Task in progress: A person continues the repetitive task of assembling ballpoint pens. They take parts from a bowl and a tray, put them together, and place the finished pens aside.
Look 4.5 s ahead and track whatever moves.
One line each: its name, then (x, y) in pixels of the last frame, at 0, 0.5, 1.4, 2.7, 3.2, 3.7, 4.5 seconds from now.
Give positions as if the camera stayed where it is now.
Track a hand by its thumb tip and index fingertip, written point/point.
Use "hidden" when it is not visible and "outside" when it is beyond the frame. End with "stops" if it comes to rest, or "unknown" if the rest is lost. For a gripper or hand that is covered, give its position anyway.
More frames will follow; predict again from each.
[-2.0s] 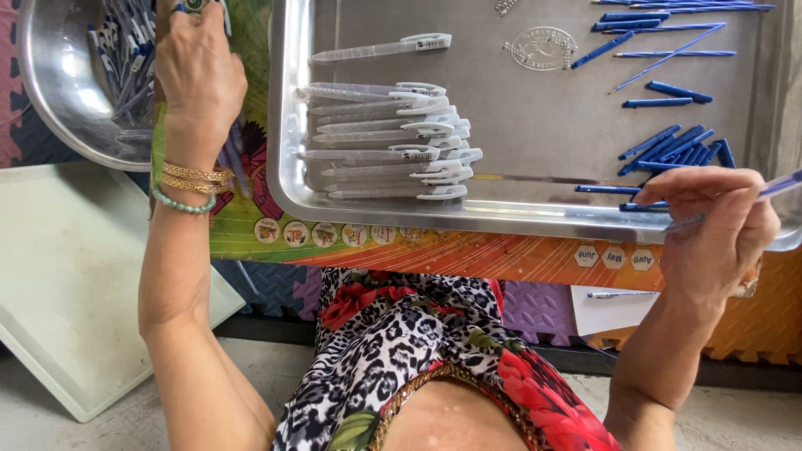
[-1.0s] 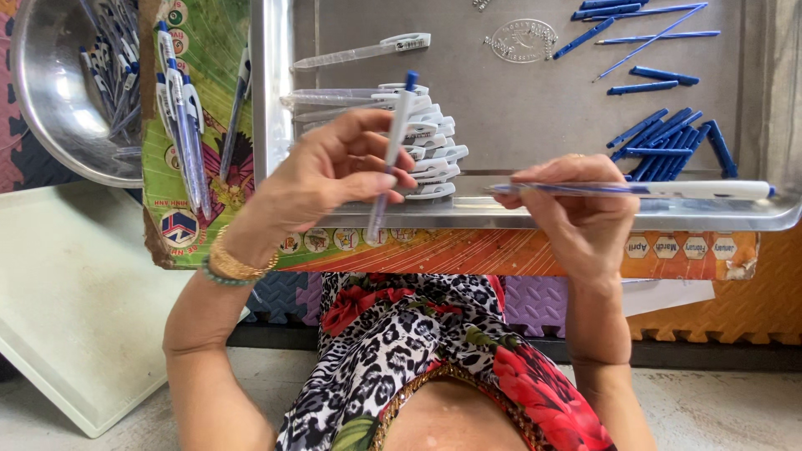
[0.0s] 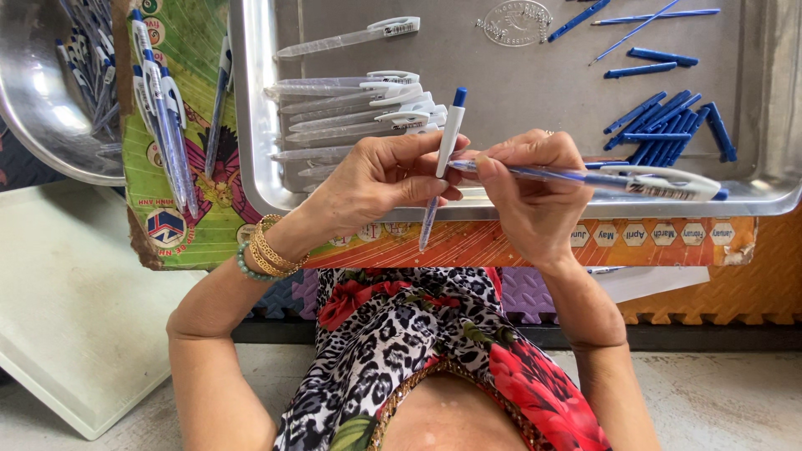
blue and white ballpoint pen: (589, 179) (600, 182) (590, 85) hidden hidden (680, 38) (627, 131)
clear pen with white clip: (441, 169) (449, 165) (465, 201) outside outside (500, 15) (344, 62)
blue pen plunger: (460, 96) (469, 83) (509, 142) hidden hidden hidden hidden
left hand: (449, 187)/(468, 132) (456, 179)/(477, 123) (449, 214)/(486, 159) (461, 25)/(460, 26) (535, 13)/(510, 20) unknown
right hand: (478, 161)/(500, 162) (478, 153)/(500, 156) (516, 125)/(512, 137) unknown

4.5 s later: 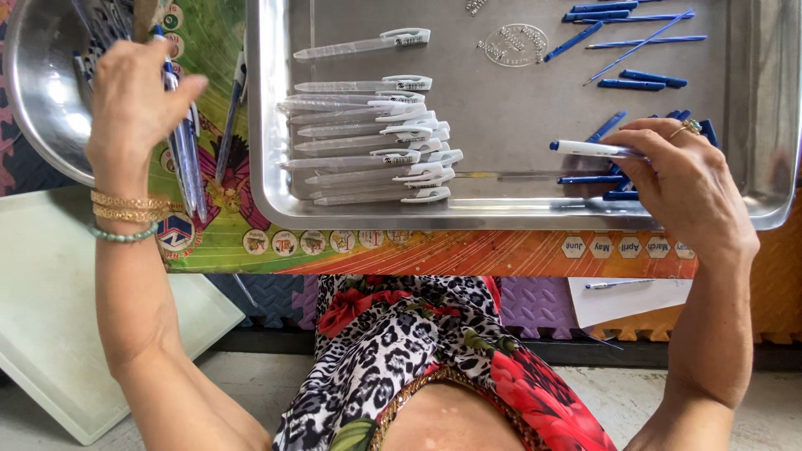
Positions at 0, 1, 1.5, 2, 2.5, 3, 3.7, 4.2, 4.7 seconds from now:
blue and white ballpoint pen: (617, 152) (593, 158) (650, 52) (462, 117) (624, 105) (623, 100) (636, 117) (675, 108) (703, 101)
clear pen with white clip: (232, 115) (235, 113) (272, 84) (448, 91) (458, 111) (462, 120) (467, 134) (467, 179) (463, 130)
blue pen plunger: hidden (240, 47) (303, 31) outside (467, 22) (481, 35) (509, 56) (589, 69) (613, 141)
left hand: (200, 78)/(168, 41) (238, 86)/(230, 97) (262, 57)/(263, 34) (454, 110)/(458, 60) (460, 125)/(479, 85) (465, 138)/(483, 95) (470, 150)/(494, 116) (472, 188)/(509, 144) (465, 128)/(491, 117)
right hand: (621, 155)/(611, 139) (604, 162)/(603, 144) (601, 91)/(567, 108) (457, 147)/(463, 166) (506, 109)/(520, 94) (499, 101)/(519, 94) (532, 95)/(527, 105) (642, 19)/(615, 65) (656, 108)/(645, 115)

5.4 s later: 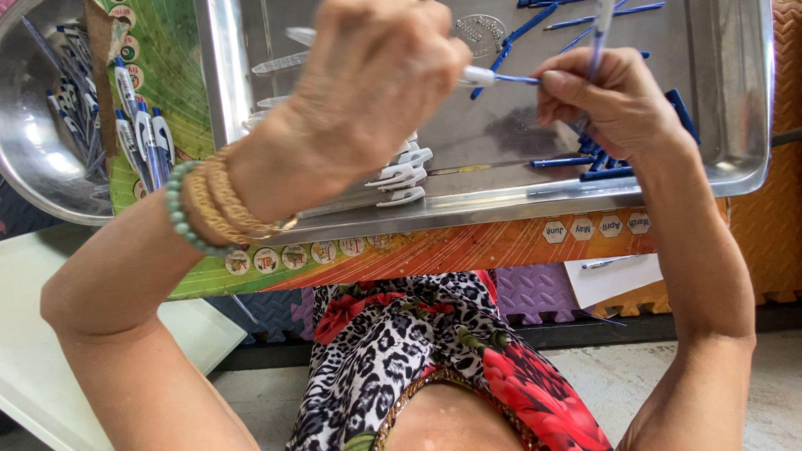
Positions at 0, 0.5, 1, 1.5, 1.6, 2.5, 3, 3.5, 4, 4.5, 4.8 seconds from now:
blue and white ballpoint pen: (598, 50) (602, 40) (660, 4) (706, 54) (705, 62) (679, 92) (673, 99) (670, 104) (663, 111) (716, 117) (653, 142)
clear pen with white clip: (401, 60) (316, 101) (312, 101) stops
clear pen with white clip: (150, 148) (150, 148) (150, 148) hidden hidden hidden hidden (166, 163) (176, 182) (159, 151) (300, 128)
clear pen with white clip: (165, 148) (165, 148) (165, 148) hidden hidden hidden hidden (172, 181) (180, 180) stops
blue pen plunger: hidden hidden hidden hidden hidden hidden hidden (163, 115) (175, 116) (141, 79) (297, 6)
thin blue ink refill: (516, 79) (515, 77) (551, 13) (591, 8) stops
left hand: (415, 70)/(418, 77) (341, 106)/(344, 75) (417, 65)/(412, 65) (262, 66)/outside (222, 100)/(203, 50) (193, 157)/(176, 119) (184, 154)/(164, 121) (184, 159)/(159, 121) (195, 169)/(169, 131) (183, 154)/(167, 118) (326, 119)/(327, 60)
right hand: (549, 82)/(537, 83) (563, 65)/(557, 65) outside/(602, 6) (661, 55)/(657, 39) (660, 65)/(654, 53) (631, 93)/(622, 84) (624, 101)/(615, 91) (618, 108)/(610, 98) (614, 114)/(603, 107) (676, 107)/(622, 121) (580, 111)/(551, 161)

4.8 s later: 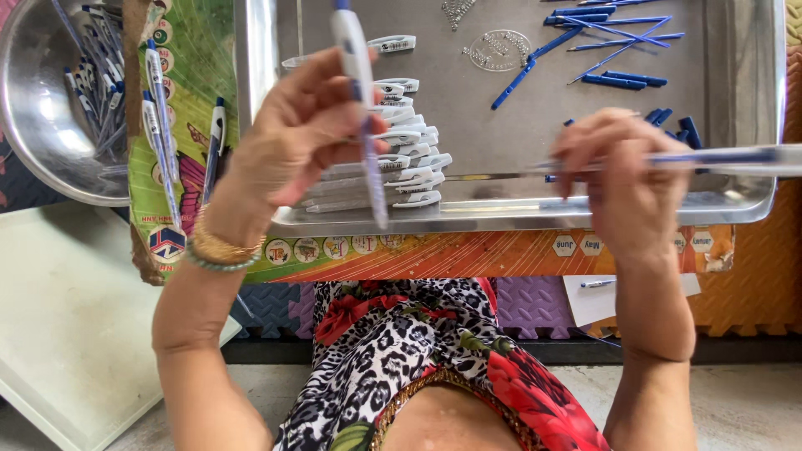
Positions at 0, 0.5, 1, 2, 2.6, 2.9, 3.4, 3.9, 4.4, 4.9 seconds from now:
blue and white ballpoint pen: (677, 162) (613, 122) (599, 116) (585, 51) (723, 72) (586, 65) (661, 59) (677, 53) (678, 49) (566, 54)
clear pen with white clip: (363, 113) (434, 131) (440, 134) (450, 177) (451, 130) (488, 73) (430, 59) (373, 46) (341, 55) (355, 61)
blue pen plunger: (341, 4) (453, 41) (465, 51) (519, 113) (584, 143) stops
thin blue ink refill: hidden hidden hidden hidden hidden hidden (585, 61) (600, 48) (602, 56) (616, 49)
left hand: (362, 113)/(369, 57) (434, 146)/(456, 105) (443, 149)/(464, 104) (449, 190)/(482, 149) (456, 126)/(470, 125) (528, 104)/(517, 106) (420, 18)/(452, 36) (374, 36)/(366, 55) (341, 46)/(334, 53) (404, 62)/(407, 75)
right hand: (607, 127)/(575, 173) (485, 127)/(501, 119) (475, 116)/(491, 112) (545, 77)/(532, 101) (683, 90)/(668, 90) (569, 89)/(539, 105) (617, 63)/(622, 83) (647, 44)/(679, 77) (650, 41)/(670, 76) (580, 64)/(596, 52)

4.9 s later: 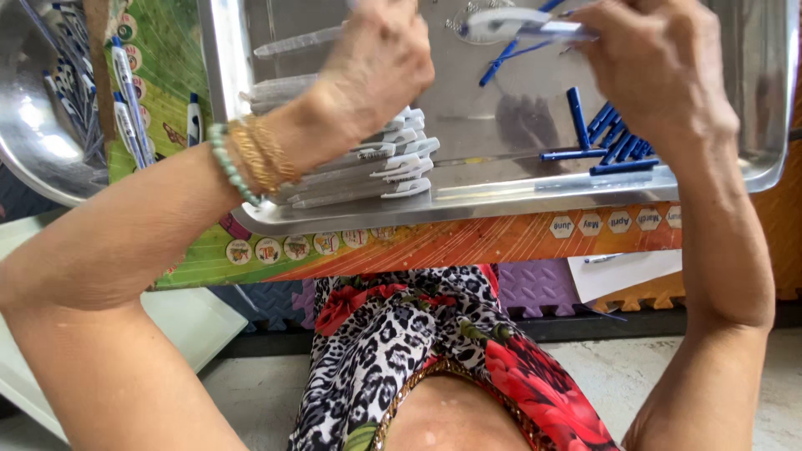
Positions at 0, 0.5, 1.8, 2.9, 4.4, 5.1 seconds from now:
blue and white ballpoint pen: (551, 28) hidden (689, 93) (572, 155) (759, 33) (564, 50)
clear pen with white clip: (323, 50) (339, 54) (327, 54) stops
clear pen with white clip: (194, 125) (194, 125) (158, 152) (424, 164) (418, 203) (446, 63)
blue pen plunger: (193, 98) (193, 98) (133, 81) (441, 90) (649, 74) hidden
thin blue ink refill: (599, 22) (618, 14) (618, 14) (618, 14) (618, 14) hidden
left hand: (379, 48)/(383, 61) (359, 59)/(363, 50) (171, 145)/(156, 113) (436, 179)/(449, 127) (431, 208)/(462, 161) (489, 71)/(482, 88)
right hand: (566, 37)/(583, 23) outside/(712, 3) (628, 133)/(590, 135) (450, 157)/(468, 145) (704, 37)/(669, 60) (539, 90)/(509, 89)

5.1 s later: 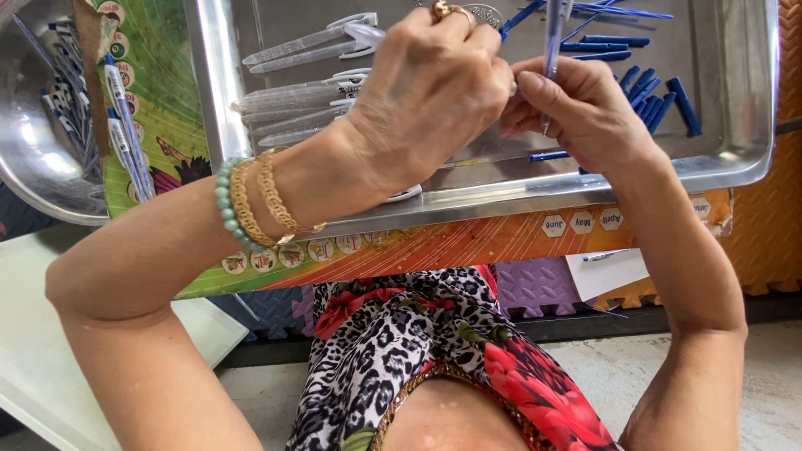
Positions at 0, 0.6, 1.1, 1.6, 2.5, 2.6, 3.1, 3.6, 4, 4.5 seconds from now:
blue and white ballpoint pen: (553, 44) (567, 22) (612, 19) (664, 16) (706, 33) (677, 41) (615, 100) (572, 116) (575, 116) (495, 227)
clear pen with white clip: (432, 60) (367, 75) (325, 84) (308, 84) stops
clear pen with white clip: (129, 160) (129, 160) (129, 160) (120, 157) (103, 152) (104, 149) (389, 136) (410, 151) (417, 151) (427, 136)
thin blue ink refill: (515, 90) (556, 50) (593, 14) stops
right hand: (529, 85)/(500, 85) (597, 11)/(597, 2) outside (643, 21)/(655, 3) (640, 60)/(616, 59) (610, 72)/(583, 73) (488, 121)/(488, 121) (447, 136)/(459, 118) (452, 131)/(469, 116) (436, 149)/(450, 146)

